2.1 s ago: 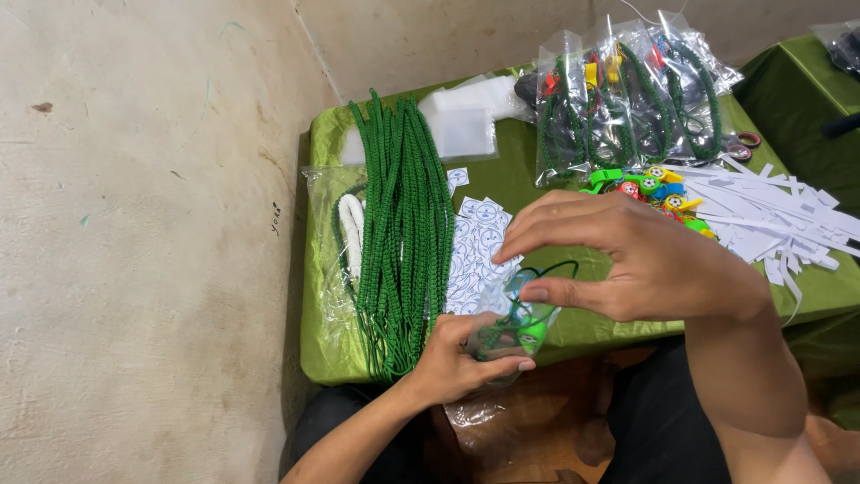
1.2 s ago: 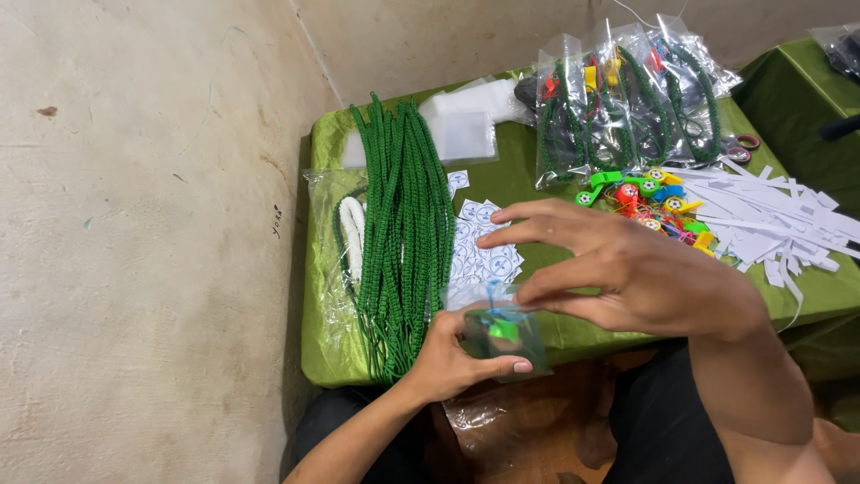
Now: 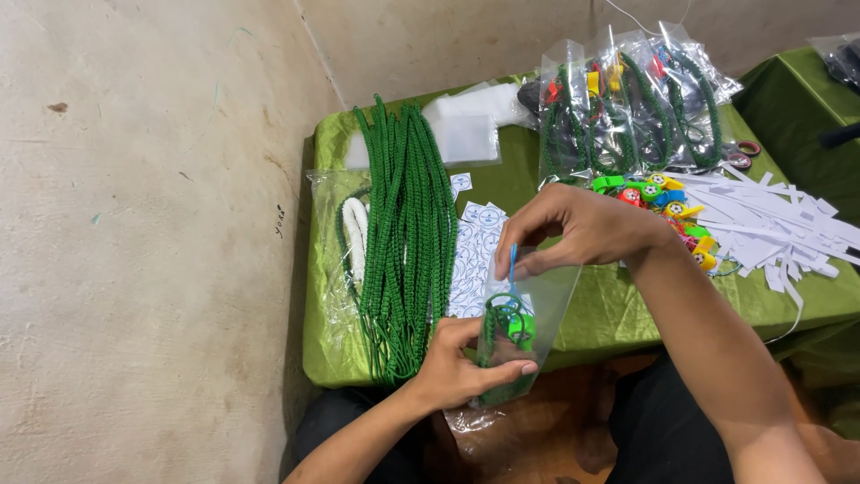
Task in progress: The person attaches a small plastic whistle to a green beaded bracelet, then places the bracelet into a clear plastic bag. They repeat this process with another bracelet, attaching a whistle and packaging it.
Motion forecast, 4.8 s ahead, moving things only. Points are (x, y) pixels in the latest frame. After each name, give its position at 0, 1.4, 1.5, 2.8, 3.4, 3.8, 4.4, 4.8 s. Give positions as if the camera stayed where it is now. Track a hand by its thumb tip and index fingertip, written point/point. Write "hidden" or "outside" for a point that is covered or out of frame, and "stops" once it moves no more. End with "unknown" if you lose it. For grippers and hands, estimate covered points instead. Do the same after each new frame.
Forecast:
clear plastic bag with green cord and whistle: (517, 327) (516, 326) (515, 327) (506, 307) (457, 259) (439, 233) (500, 112) (529, 117)
left hand: (534, 368)/(525, 349) (532, 357)/(519, 344) (532, 357)/(519, 339) (528, 365)/(517, 334) (484, 308)/(482, 301) (478, 294)/(460, 257) (486, 300)/(452, 235) (494, 302)/(481, 253)
right hand: (513, 281)/(498, 277) (551, 262)/(511, 232) (547, 266)/(509, 229) (529, 313)/(528, 307) (501, 332)/(470, 249) (491, 297)/(482, 285) (520, 153)/(519, 145) (535, 140)/(554, 118)

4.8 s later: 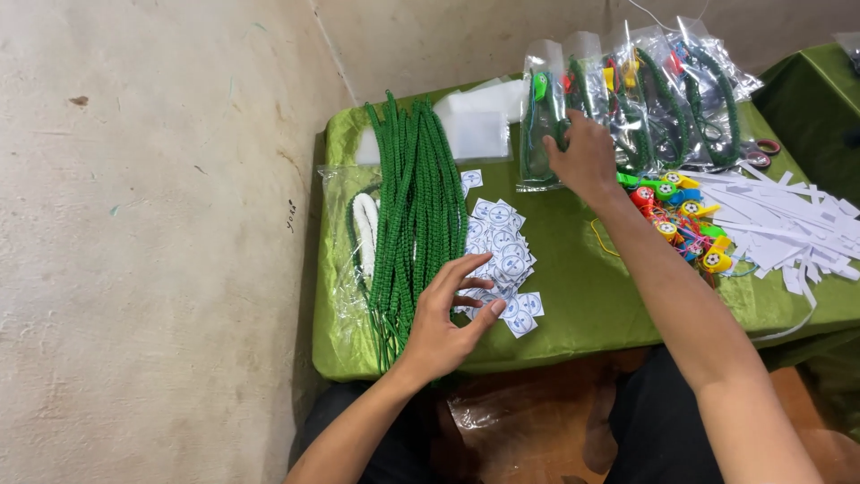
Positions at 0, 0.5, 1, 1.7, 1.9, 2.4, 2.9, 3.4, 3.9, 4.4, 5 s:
green braided cord: hidden hidden hidden hidden hidden (452, 253) (543, 280) (568, 307) (557, 322) (554, 317) (550, 309)
left hand: (504, 304)/(491, 254) (508, 306)/(504, 268) (510, 309)/(506, 273) (402, 245)/(384, 237) (401, 246)/(388, 243) (477, 298)/(460, 292) (585, 427)/(582, 415) (517, 322)/(514, 325) (470, 296)/(472, 317) (462, 299)/(463, 320) (464, 302)/(452, 262)
right hand: (547, 140)/(566, 117) (524, 162)/(535, 130) (518, 163)/(536, 128) (488, 167)/(501, 150) (472, 182)/(482, 171) (442, 198)/(431, 205) (513, 159)/(491, 142) (511, 242)/(481, 283) (505, 305)/(534, 333) (564, 333)/(530, 300) (555, 326)/(531, 294)

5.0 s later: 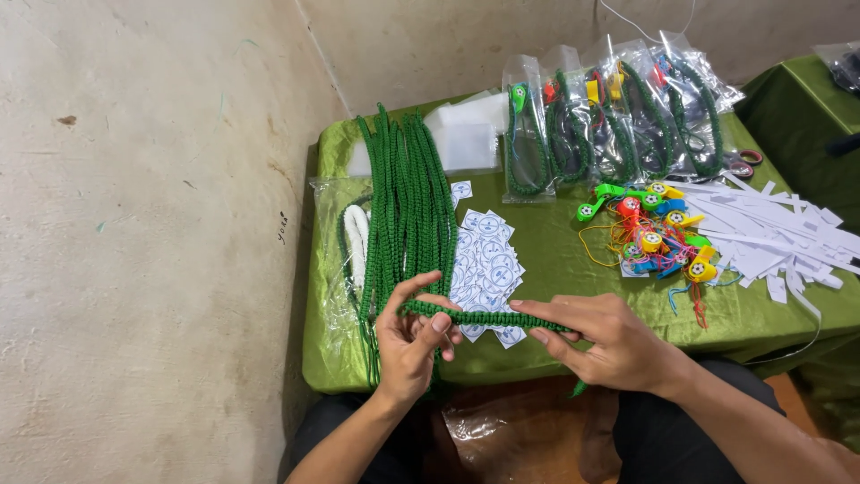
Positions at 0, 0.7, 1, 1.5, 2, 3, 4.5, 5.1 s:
green braided cord: (531, 321) (532, 312) (535, 311) (527, 305) (520, 321) (488, 283) (429, 384) (403, 387)
left hand: (446, 315)/(436, 275) (399, 295)/(453, 296) (402, 292)/(453, 294) (391, 287)/(441, 286) (463, 318)/(485, 306) (354, 277)/(393, 283) (287, 279)/(328, 285) (344, 298)/(378, 309)
right hand: (536, 338)/(511, 306) (544, 322)/(527, 298) (543, 320)/(530, 296) (547, 314)/(533, 291) (526, 335)/(517, 302) (576, 292)/(571, 266) (585, 428)/(588, 423) (607, 238)/(601, 227)

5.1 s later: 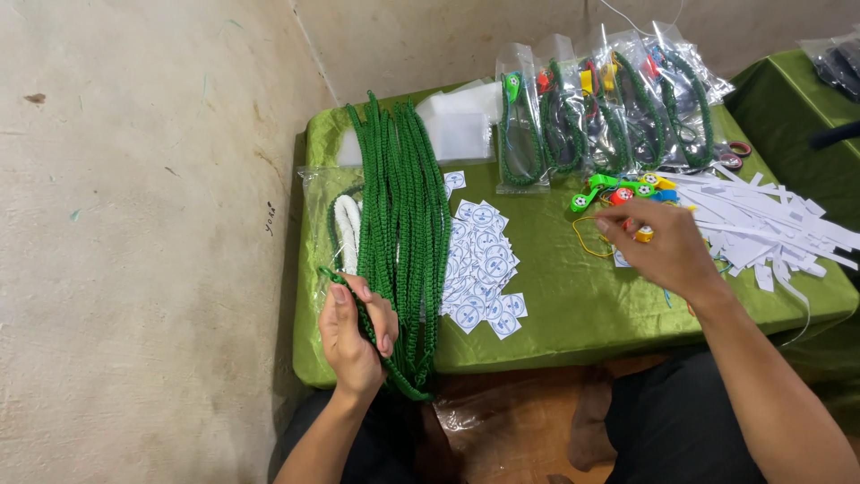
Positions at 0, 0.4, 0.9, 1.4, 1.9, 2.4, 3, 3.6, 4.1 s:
green braided cord: (400, 380) (414, 365) (411, 357) (481, 370) (469, 359) (466, 347) (457, 341) (459, 338) (469, 341)
green whistle with red string: (602, 180) (596, 179) (565, 197) (549, 355) (608, 215) (656, 187) (556, 256) stops
left hand: (338, 290)/(373, 301) (382, 296)/(412, 310) (415, 314)/(417, 335) (525, 407)/(481, 387) (514, 386)/(474, 365) (512, 383)/(472, 355) (499, 349)/(469, 348) (493, 348)/(471, 343) (507, 358)/(473, 354)
right hand: (601, 227)/(595, 216) (606, 186)/(596, 164) (574, 195)/(577, 187) (564, 370)/(571, 352) (608, 223)/(622, 212) (647, 190)/(671, 179) (560, 262)/(549, 246) (508, 355)/(498, 346) (521, 328)/(519, 322)

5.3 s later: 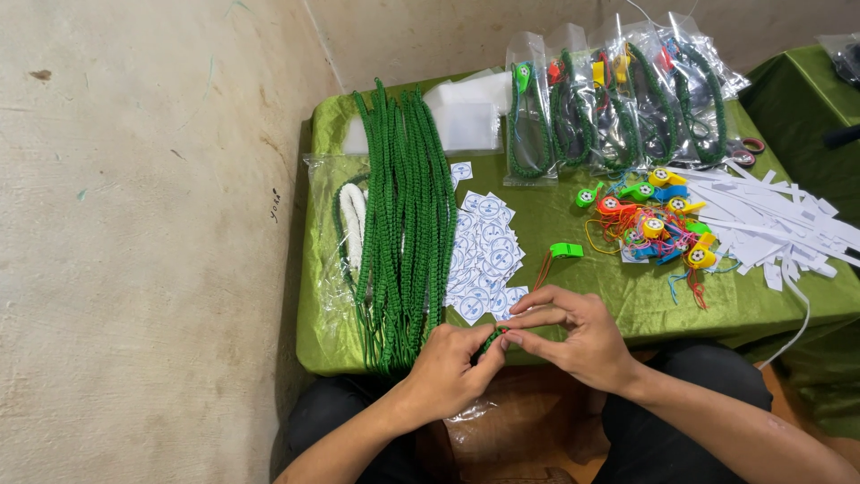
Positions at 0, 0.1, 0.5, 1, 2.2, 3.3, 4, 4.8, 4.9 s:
green braided cord: (486, 346) (488, 344) (488, 335) (494, 333) (514, 349) (491, 346) (479, 358) (463, 376) (466, 381)
green whistle with red string: (567, 250) (567, 250) (567, 250) (567, 250) (567, 250) (567, 250) (498, 388) (519, 348) (520, 347)
left hand: (504, 341)/(480, 363) (506, 342)/(484, 364) (513, 335)/(520, 328) (508, 336)/(519, 339) (517, 362)/(511, 371) (508, 342)/(519, 319) (509, 351)/(523, 357) (489, 336)/(499, 344) (488, 336)/(498, 344)
right hand: (509, 338)/(514, 315) (512, 333)/(514, 310) (518, 326)/(519, 297) (519, 327)/(505, 310) (526, 356)/(526, 347) (559, 320)/(561, 322) (682, 226)/(690, 223) (535, 346)/(504, 285) (501, 355)/(485, 301)

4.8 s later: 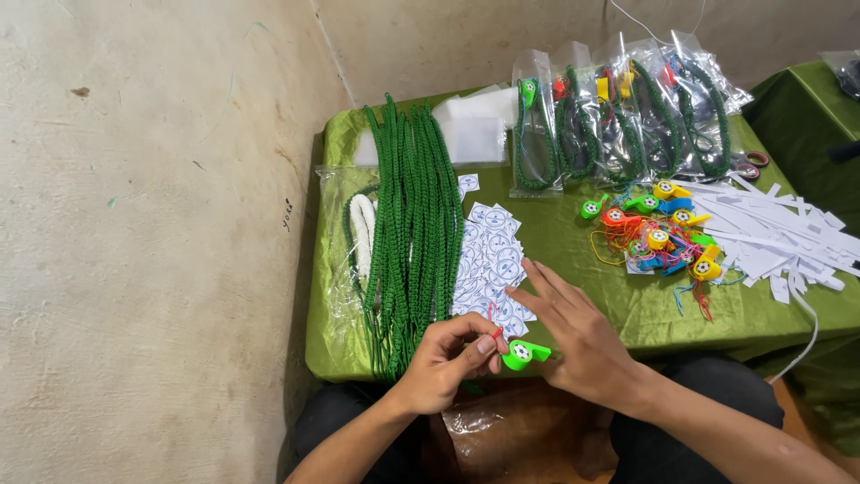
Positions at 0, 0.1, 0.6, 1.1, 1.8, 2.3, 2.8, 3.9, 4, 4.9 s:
green braided cord: (469, 380) (472, 385) (467, 379) (481, 363) (494, 366) (494, 368) (487, 378) hidden hidden (482, 367)
green whistle with red string: (524, 354) (525, 353) (498, 301) (508, 331) (524, 379) (530, 382) (528, 380) (501, 330) (500, 330) (505, 337)
left hand: (494, 341)/(505, 349) (493, 341)/(504, 349) (476, 319)/(488, 311) (521, 361)/(515, 351) (526, 373)/(525, 364) (532, 370)/(531, 363) (532, 372)/(529, 363) (510, 358)/(509, 348) (511, 357)/(510, 349) (510, 370)/(517, 363)
right hand: (540, 353)/(510, 292) (507, 362)/(491, 307) (511, 349)/(504, 344) (548, 340)/(541, 341) (532, 364)/(529, 352) (535, 358)/(539, 360) (537, 366)/(541, 361) (517, 362)/(516, 347) (518, 362)/(518, 350) (535, 356)/(536, 360)

